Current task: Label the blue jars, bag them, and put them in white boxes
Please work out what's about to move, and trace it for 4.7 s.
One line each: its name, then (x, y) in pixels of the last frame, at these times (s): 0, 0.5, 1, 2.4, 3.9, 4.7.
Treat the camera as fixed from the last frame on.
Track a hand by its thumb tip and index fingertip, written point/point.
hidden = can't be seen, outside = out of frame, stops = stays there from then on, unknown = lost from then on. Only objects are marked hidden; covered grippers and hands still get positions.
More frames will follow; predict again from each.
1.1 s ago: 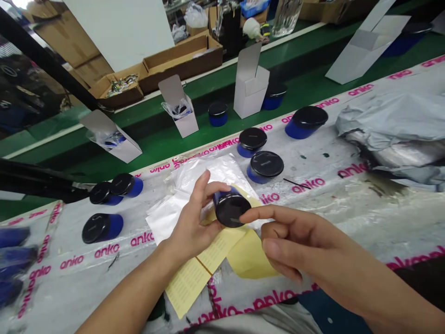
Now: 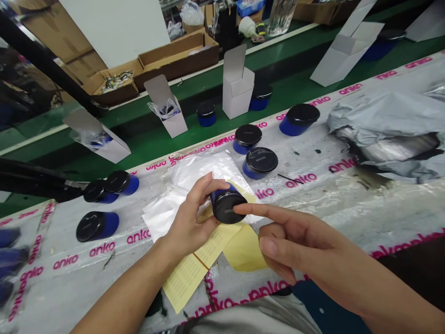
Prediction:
blue jar with black lid: (227, 204) (230, 204) (227, 205) (227, 204) (220, 205) (285, 145)
left hand: (225, 216)/(210, 175) (224, 217)/(215, 178) (227, 217)/(210, 175) (225, 217)/(211, 175) (213, 204)/(202, 167) (174, 175)/(185, 177)
right hand: (251, 232)/(231, 209) (245, 250)/(229, 209) (256, 230)/(244, 200) (243, 238)/(231, 205) (235, 193)/(224, 186) (281, 140)/(281, 122)

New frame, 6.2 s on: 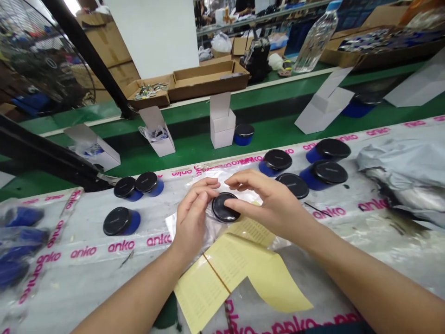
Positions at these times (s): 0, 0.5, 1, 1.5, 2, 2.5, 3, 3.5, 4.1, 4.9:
blue jar with black lid: (225, 207) (228, 207) (229, 201) (235, 209) (236, 210) (237, 211) (237, 210) (238, 211) (237, 209) (231, 201)
left hand: (205, 192)/(218, 198) (209, 194)/(220, 192) (206, 193)/(208, 181) (230, 221)/(227, 181) (230, 221)/(231, 188) (231, 221)/(233, 189) (229, 221)/(233, 189) (228, 225)/(234, 189) (235, 217)/(235, 189) (211, 196)/(210, 174)
right hand: (226, 201)/(225, 187) (231, 189)/(232, 196) (231, 214)/(218, 168) (257, 224)/(246, 205) (250, 230)/(237, 225) (250, 236)/(238, 224) (249, 239)/(238, 224) (248, 241)/(237, 225) (254, 247)/(240, 223) (231, 218)/(224, 184)

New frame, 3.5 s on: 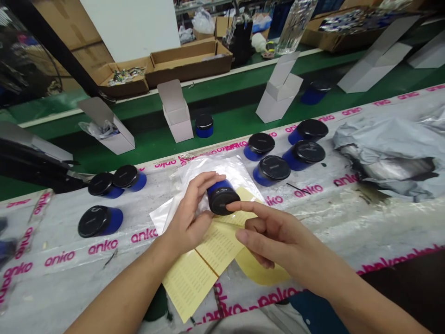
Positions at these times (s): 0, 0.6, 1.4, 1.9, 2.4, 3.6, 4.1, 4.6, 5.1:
blue jar with black lid: (223, 198) (223, 196) (216, 189) (215, 186) (150, 178) (154, 179) stops
left hand: (213, 213)/(217, 175) (220, 204)/(217, 175) (193, 185)/(189, 162) unknown
right hand: (231, 227)/(222, 211) (237, 232)/(225, 209) (216, 205)/(208, 172) (216, 199)/(205, 174) (154, 188)/(139, 168) (221, 230)/(212, 230) (225, 232)/(215, 238) (224, 235)/(209, 232) (224, 238)/(215, 242)

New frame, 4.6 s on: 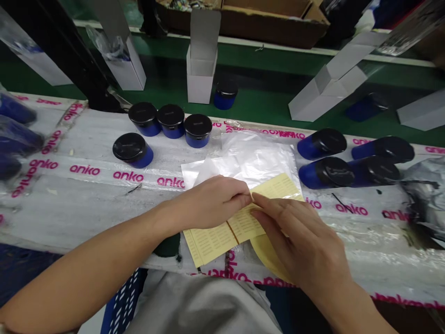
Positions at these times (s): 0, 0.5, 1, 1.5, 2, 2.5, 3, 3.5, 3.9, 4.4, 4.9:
blue jar with black lid: (225, 96) (225, 96) (225, 96) (225, 96) (242, 116) (237, 177) (237, 173) (238, 176) (238, 175) (238, 173) (243, 171)
left hand: (251, 196)/(236, 213) (249, 197)/(245, 214) (245, 212)/(253, 212) (250, 196)/(253, 196) (238, 172)/(228, 135) (233, 195)/(251, 148) (245, 188)/(249, 154) (244, 188)/(253, 158) (245, 190)/(253, 159) (245, 190)/(251, 157) (244, 180)/(255, 154)
right hand: (261, 210)/(252, 201) (260, 213)/(252, 212) (260, 209)/(259, 212) (221, 105)/(230, 52) (233, 112)/(267, 47) (239, 186)/(265, 131) (290, 188)/(269, 177) (278, 185)/(249, 185) (278, 188)/(242, 182) (276, 190)/(242, 177) (278, 192)/(241, 176)

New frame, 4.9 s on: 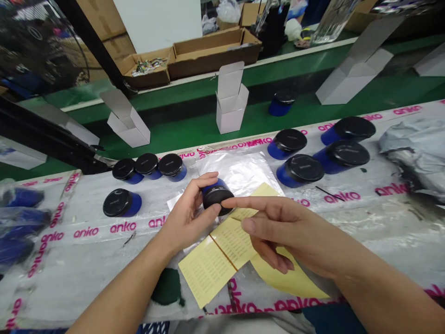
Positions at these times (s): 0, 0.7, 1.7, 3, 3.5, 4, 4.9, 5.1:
blue jar with black lid: (217, 197) (207, 189) (230, 168) stops
blue jar in plastic wrap: hidden hidden hidden outside (24, 100) (78, 132) (64, 128) (64, 128)
clear plastic bag: hidden hidden (182, 208) hidden (203, 192) (208, 200) (185, 189) (194, 194)
left hand: (217, 207)/(219, 181) (194, 185)/(198, 163) (177, 199)/(175, 201) unknown
right hand: (235, 218)/(218, 201) (213, 196)/(199, 174) (183, 195)/(170, 184) (6, 248)/outside (57, 113)/(54, 103) (93, 146)/(89, 136) (193, 180)/(183, 174) (207, 176)/(195, 171)

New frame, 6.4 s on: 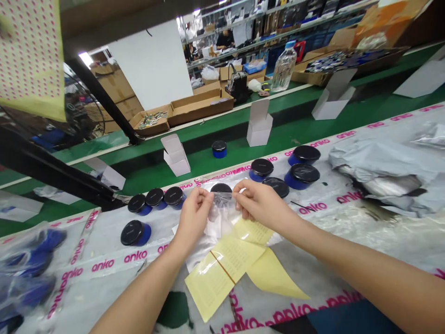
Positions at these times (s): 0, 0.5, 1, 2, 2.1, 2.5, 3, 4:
blue jar with black lid: (221, 193) (221, 193) (220, 197) (213, 196) (212, 195) (166, 152) (154, 162) (154, 166)
blue jar with black lid: (219, 149) (219, 149) (219, 149) (219, 149) (219, 149) (219, 149) (209, 153) (192, 161)
clear plastic bag: (221, 213) (220, 198) (220, 195) (214, 192) (212, 192) (167, 150) (152, 162) (152, 165)
left hand: (215, 192)/(211, 200) (210, 183)/(209, 189) (204, 201)/(212, 186) (195, 186)/(200, 179) (192, 187)/(199, 180) (179, 203)/(187, 198) (197, 216)/(207, 216) (199, 215)/(206, 216)
right hand: (233, 197)/(235, 199) (225, 184)/(225, 186) (225, 205)/(215, 184) (216, 182)/(216, 179) (210, 200)/(208, 181) (161, 161)/(160, 149) (153, 170)/(156, 165) (192, 164)/(190, 153)

